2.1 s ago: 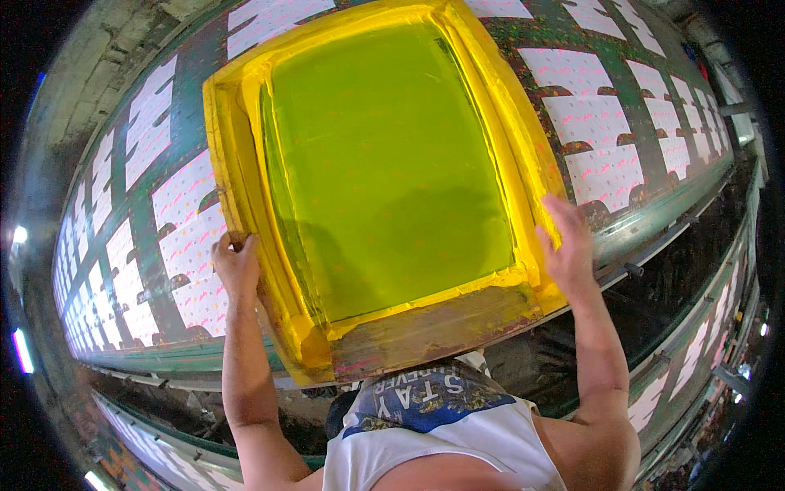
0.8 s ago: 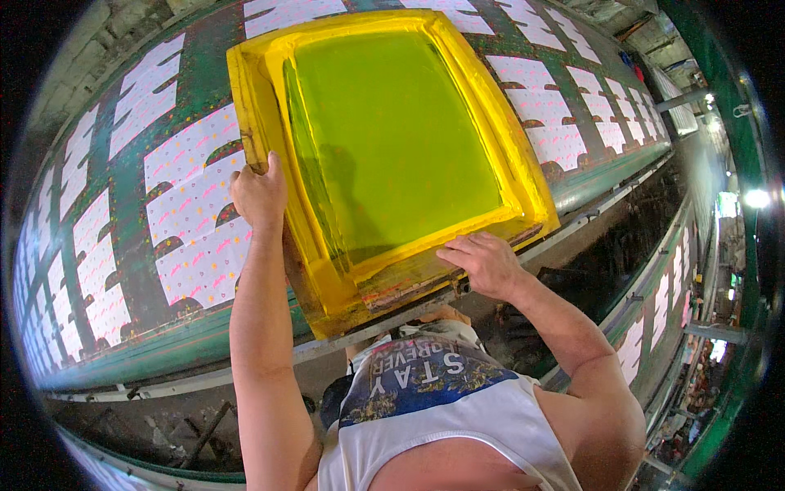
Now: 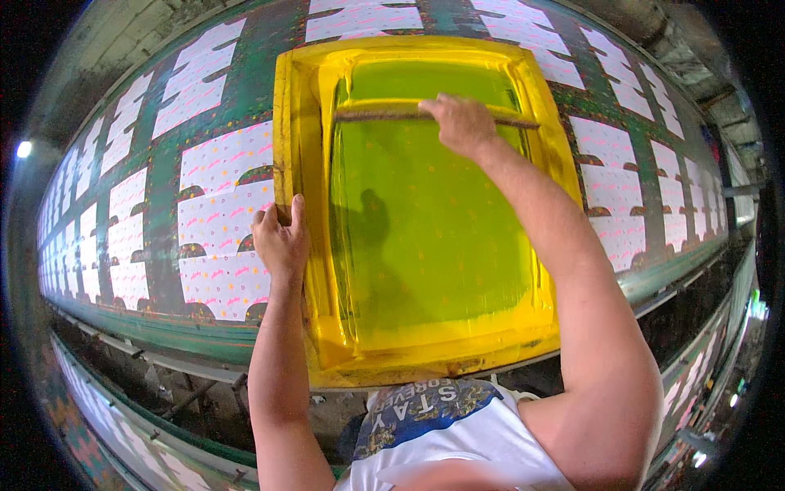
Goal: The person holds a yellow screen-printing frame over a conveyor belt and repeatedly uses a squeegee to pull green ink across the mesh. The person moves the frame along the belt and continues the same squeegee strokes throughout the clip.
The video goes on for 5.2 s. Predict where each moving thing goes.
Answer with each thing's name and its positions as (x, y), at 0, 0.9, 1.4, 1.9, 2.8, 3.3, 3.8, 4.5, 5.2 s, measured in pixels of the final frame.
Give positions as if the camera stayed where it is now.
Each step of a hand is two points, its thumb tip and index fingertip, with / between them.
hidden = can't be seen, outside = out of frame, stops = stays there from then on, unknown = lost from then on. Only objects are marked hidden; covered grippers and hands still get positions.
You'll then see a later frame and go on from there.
yellow screen-printing frame: (427, 203) (427, 203) (431, 206) (443, 194) (441, 200) (467, 195) (560, 187) (607, 193) (601, 197)
wooden squeegee: (435, 117) (445, 97) (467, 263) (458, 339) (457, 345) (477, 353) (575, 316) (621, 303) (618, 303)
left hand: (298, 198)/(288, 219) (292, 201)/(281, 221) (300, 192)/(282, 195) (293, 188)/(272, 187) (282, 211)/(268, 211) (271, 211)/(265, 218) (391, 183)/(386, 177) (507, 191)/(502, 185) (500, 195)/(490, 195)
right hand: (442, 118)/(425, 107) (454, 100)/(440, 93) (477, 263)/(458, 254) (450, 351)/(449, 325) (561, 245)/(575, 215) (580, 243)/(587, 216) (631, 231)/(636, 211) (653, 233)/(660, 213) (653, 236)/(659, 216)

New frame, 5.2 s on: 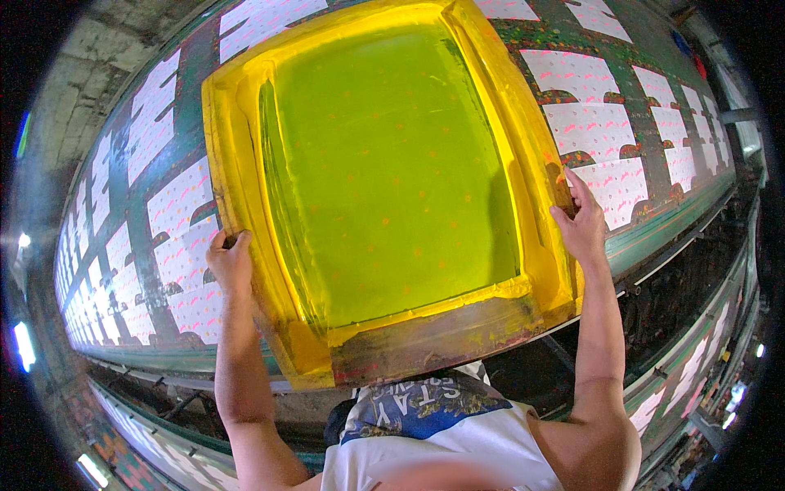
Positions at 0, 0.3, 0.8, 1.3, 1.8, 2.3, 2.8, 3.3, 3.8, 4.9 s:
yellow screen-printing frame: (386, 184) (387, 179) (397, 175) (362, 185) (357, 192) (351, 187) (370, 179) (389, 181) (401, 166) (396, 172)
wooden squeegee: (438, 338) (438, 337) (437, 329) (440, 329) (377, 177) (355, 34) (372, 33) (416, 169) (448, 295) (441, 321)
left hand: (244, 231)/(239, 233) (237, 207)/(233, 206) (247, 196)/(239, 191) (256, 191)/(247, 193) (247, 182)/(245, 196) (248, 188)/(243, 206) (241, 188)/(243, 198) (238, 180)/(234, 181) (257, 197)/(240, 201) (257, 224)/(242, 230)
right hand: (555, 210)/(566, 172) (520, 292)/(512, 274) (453, 346)/(431, 327) (455, 337)/(427, 324) (395, 176)/(364, 167) (363, 28)/(341, 27) (372, 42)/(362, 37) (424, 176)/(406, 172) (449, 304)/(434, 294) (550, 200)/(561, 161)

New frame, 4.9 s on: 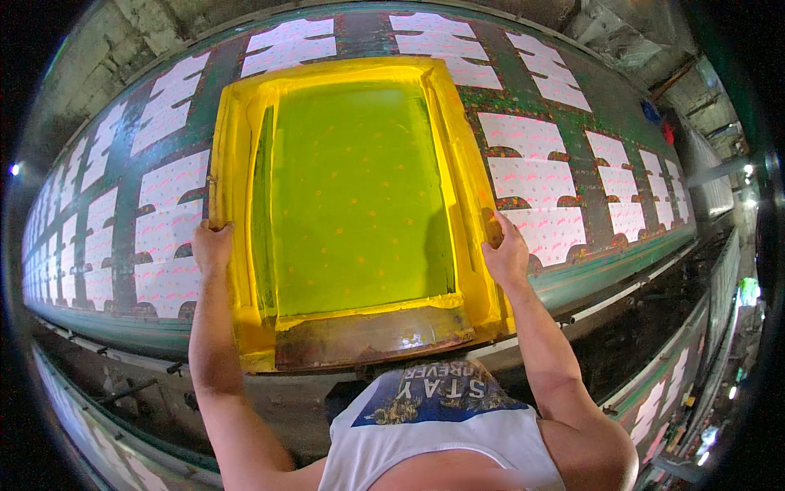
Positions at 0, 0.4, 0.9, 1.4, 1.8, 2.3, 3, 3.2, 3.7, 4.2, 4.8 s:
yellow screen-printing frame: (353, 203) (364, 198) (472, 184) (532, 183) (529, 189) (503, 196) (522, 194) (521, 195) (503, 197) (499, 196) (511, 190)
wooden squeegee: (373, 338) (376, 340) (487, 308) (550, 300) (546, 301) (561, 296) (562, 289) (558, 297) (567, 291) (562, 293) (533, 214)
left hand: (230, 224)/(215, 227) (221, 221)/(211, 226) (313, 193)/(304, 196) (407, 192)/(397, 193) (403, 197)/(389, 200) (410, 199)/(394, 200) (428, 192)/(405, 190) (429, 193)/(405, 190) (406, 171)/(395, 163) (398, 157)/(389, 154) (418, 142)/(399, 149)
right hand: (484, 244)/(497, 211) (495, 237)/(501, 205) (569, 222)/(574, 198) (602, 227)/(608, 204) (598, 229)/(605, 206) (580, 313)/(576, 289) (568, 295)/(555, 283) (564, 302)/(552, 287) (573, 301)/(566, 286) (566, 305)/(556, 292) (541, 225)/(527, 208)

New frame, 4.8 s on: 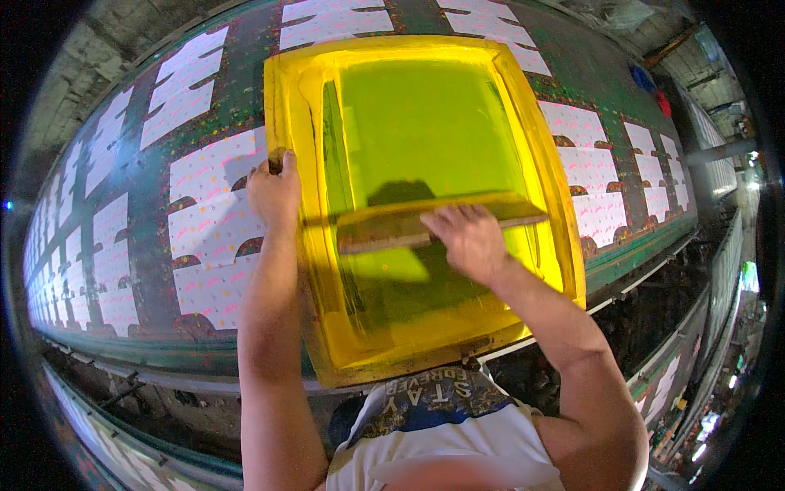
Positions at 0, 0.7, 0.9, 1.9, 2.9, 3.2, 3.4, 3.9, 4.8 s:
yellow screen-printing frame: (420, 190) (413, 190) (413, 191) (428, 186) (440, 193) (439, 192) (451, 190) (535, 171) (578, 172)
wooden squeegee: (439, 225) (423, 57) (424, 57) (467, 306) (459, 331) (460, 334) (467, 335) (549, 290) (594, 276)
left hand: (288, 155)/(276, 163) (283, 163)/(270, 175) (281, 163)/(268, 174) (291, 180)/(263, 179) (278, 204)/(260, 216) (277, 214)/(263, 218) (271, 210)/(262, 215) (380, 172)/(365, 172) (483, 175)/(472, 172)
right hand: (451, 238)/(429, 217) (424, 58)/(407, 48) (425, 62)/(414, 55) (468, 314)/(455, 301) (552, 234)/(565, 202) (559, 232)/(565, 207) (570, 229)/(574, 202) (613, 208)/(617, 190) (632, 209)/(637, 194)

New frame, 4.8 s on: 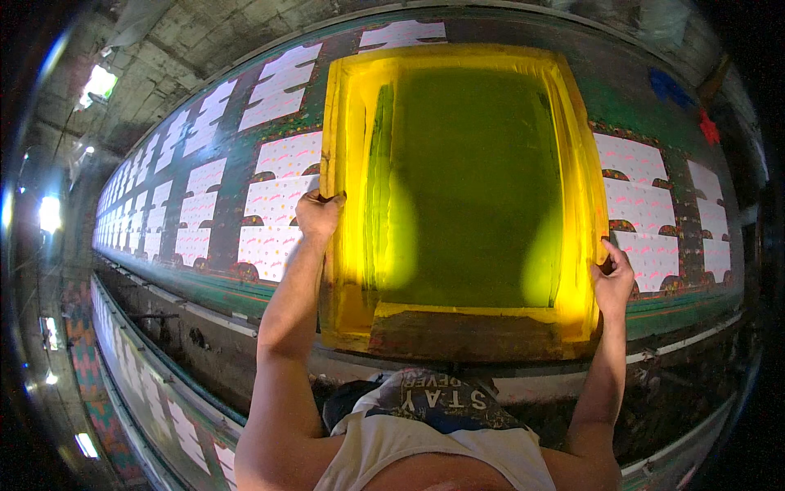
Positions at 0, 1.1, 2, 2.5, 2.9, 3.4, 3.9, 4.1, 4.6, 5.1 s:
yellow screen-printing frame: (466, 199) (460, 203) (449, 200) (441, 203) (437, 198) (457, 210) (471, 208) (473, 207) (466, 203) (473, 213)
wooden squeegee: (466, 335) (474, 321) (474, 237) (479, 93) (485, 75) (489, 172) (473, 304) (464, 329) (460, 333) (455, 346)
left hand: (340, 198)/(334, 195) (357, 199)/(351, 201) (361, 193)/(351, 198) (356, 195)/(346, 207) (354, 196)/(344, 210) (356, 191)/(349, 207) (353, 184)/(337, 182) (354, 188)/(341, 190) (343, 191)/(325, 197) (341, 202)/(326, 206)
right hand: (594, 264)/(606, 240) (499, 342)/(478, 321) (490, 240)/(469, 227) (488, 92)/(472, 82) (488, 81)/(480, 68) (495, 180)/(483, 171) (478, 317)/(464, 300) (452, 345)/(457, 319) (569, 296)/(583, 271) (586, 269)/(599, 239)

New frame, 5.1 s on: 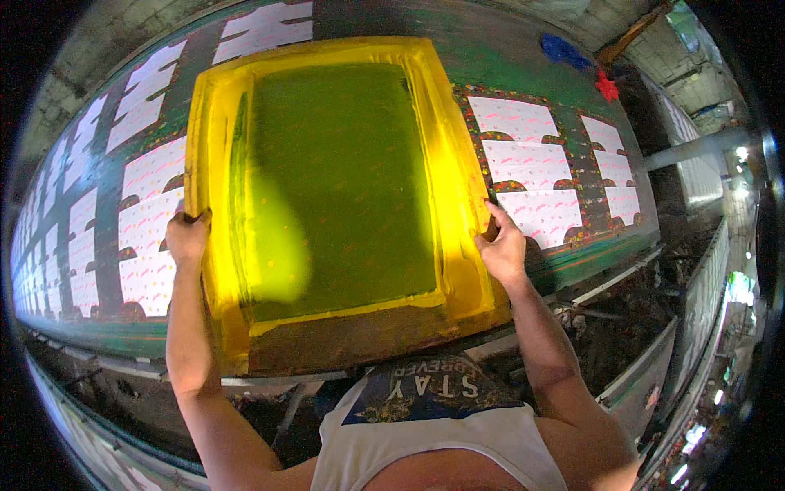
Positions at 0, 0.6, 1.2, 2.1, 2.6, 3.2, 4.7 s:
yellow screen-printing frame: (341, 199) (384, 180) (510, 169) (514, 179) (483, 181) (503, 178) (499, 179)
wooden squeegee: (353, 341) (392, 328) (528, 297) (535, 291) (531, 295) (547, 274) (542, 286)
left hand: (207, 212)/(193, 220) (216, 199)/(211, 203) (372, 174)/(360, 180) (390, 183)/(374, 184) (380, 152)/(364, 147) (401, 144)/(386, 143) (408, 231)/(393, 218)
right hand: (476, 235)/(486, 203) (520, 217)/(525, 186) (590, 215)/(596, 193) (591, 217)/(596, 195) (566, 299)/(558, 289) (561, 279)/(549, 269) (546, 294)/(536, 279)

